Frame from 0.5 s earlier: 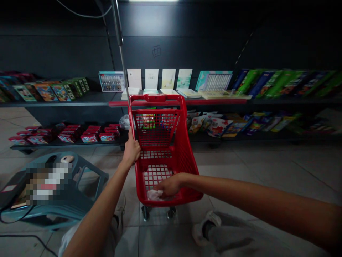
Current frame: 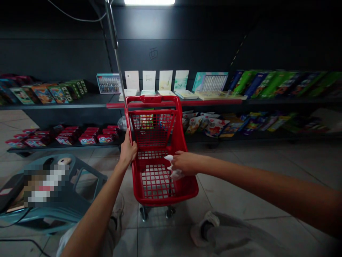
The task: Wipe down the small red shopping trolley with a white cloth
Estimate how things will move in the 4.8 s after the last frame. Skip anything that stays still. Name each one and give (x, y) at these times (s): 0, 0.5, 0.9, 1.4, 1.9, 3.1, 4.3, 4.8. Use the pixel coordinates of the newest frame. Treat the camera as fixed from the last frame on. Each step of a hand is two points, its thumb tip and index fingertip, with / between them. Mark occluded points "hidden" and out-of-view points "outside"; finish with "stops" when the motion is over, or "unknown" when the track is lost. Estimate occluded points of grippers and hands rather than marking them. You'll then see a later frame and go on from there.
small red shopping trolley: (158, 153) (159, 155) (159, 156) (159, 154) (158, 154) (157, 146) (162, 144) (160, 143)
white cloth: (174, 168) (174, 156) (174, 148) (169, 151) (167, 143) (170, 149) (185, 146) (156, 177)
left hand: (135, 142)/(129, 128) (136, 143)/(132, 129) (135, 142)/(132, 128) (133, 138)/(133, 129) (198, 193)/(189, 172) (178, 185)/(172, 176) (162, 172)/(158, 175) (152, 169)/(148, 174)

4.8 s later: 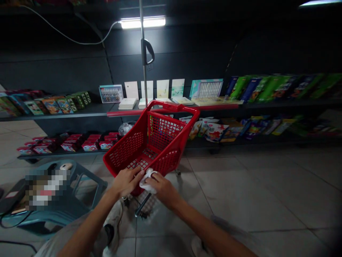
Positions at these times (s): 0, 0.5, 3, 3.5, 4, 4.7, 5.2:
small red shopping trolley: (152, 148) (151, 147) (163, 146) (162, 145) (162, 145) (160, 144) (158, 143)
white cloth: (148, 181) (163, 164) hidden hidden (151, 177) (195, 152) (181, 171)
left hand: (143, 172)/(141, 177) (140, 171)/(135, 178) (149, 164)/(146, 167) (149, 163)/(145, 168) (147, 163)/(143, 168) (143, 156)/(142, 158) (146, 156)/(141, 161)
right hand: (151, 184)/(145, 181) (162, 165)/(167, 157) unknown

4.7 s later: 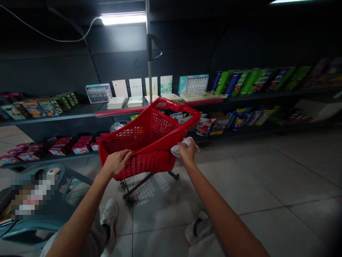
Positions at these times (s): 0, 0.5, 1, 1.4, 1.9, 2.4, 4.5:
small red shopping trolley: (148, 141) (146, 141) (146, 140) (144, 141) (142, 142) (137, 141) (132, 146)
white cloth: (182, 147) (171, 167) (151, 172) (169, 151) (183, 146) (163, 160) hidden
left hand: (131, 154)/(131, 156) (134, 155)/(131, 160) (133, 155)/(129, 160) (128, 153)/(124, 160) (116, 144)/(118, 146) (138, 147)/(135, 146) (139, 157)/(135, 162)
right hand: (180, 142)/(190, 137) (171, 161)/(174, 156) (152, 163)/(155, 164) (173, 148)/(174, 147) (183, 145)/(183, 142) (165, 159)/(163, 153) unknown

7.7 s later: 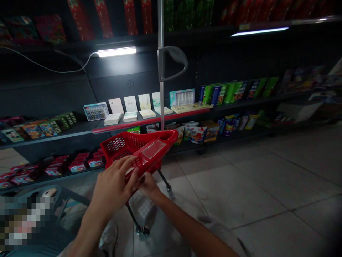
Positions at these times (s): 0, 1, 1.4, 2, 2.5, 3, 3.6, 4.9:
small red shopping trolley: (136, 157) (128, 162) (118, 161) (107, 161) (113, 159) (121, 161) (120, 161) (125, 157)
white cloth: hidden (163, 158) (168, 148) (130, 160) (131, 169) (145, 157) (161, 144) (126, 171)
left hand: (136, 169)/(136, 159) (102, 181)/(103, 171) (140, 179)/(144, 164) (125, 176)/(120, 183) (96, 179)/(97, 185) (69, 173)/(80, 168) (97, 167)/(92, 168) (105, 161)/(103, 161)
right hand: (133, 182)/(134, 178) (163, 161)/(158, 154) (172, 146)/(170, 141) (131, 159)/(129, 156) (134, 168)/(128, 159) (147, 158)/(141, 151) (160, 151)/(158, 141) (126, 179)/(120, 179)

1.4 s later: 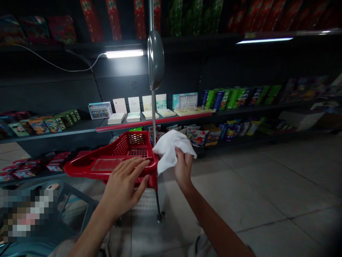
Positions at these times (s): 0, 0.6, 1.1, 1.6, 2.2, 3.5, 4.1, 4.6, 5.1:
small red shopping trolley: (126, 158) (114, 158) (119, 157) (125, 159) (125, 159) (129, 155) (131, 154) (132, 155) (129, 156)
white cloth: (173, 148) (135, 158) (135, 167) (148, 157) (164, 145) (129, 169) (138, 166) (170, 153) (156, 163)
left hand: (146, 176)/(150, 163) (131, 173)/(125, 180) (103, 175)/(103, 181) (76, 168)/(87, 164) (102, 164)/(97, 164) (110, 158)/(108, 159) (110, 158)/(107, 159) stops
right hand: (176, 147)/(175, 142) (137, 157)/(134, 155) (137, 167)/(132, 158) (149, 158)/(144, 151) (162, 151)/(161, 142) (129, 177)/(122, 176) (142, 172)/(135, 169) (167, 150)/(173, 146) (155, 162)/(158, 158)

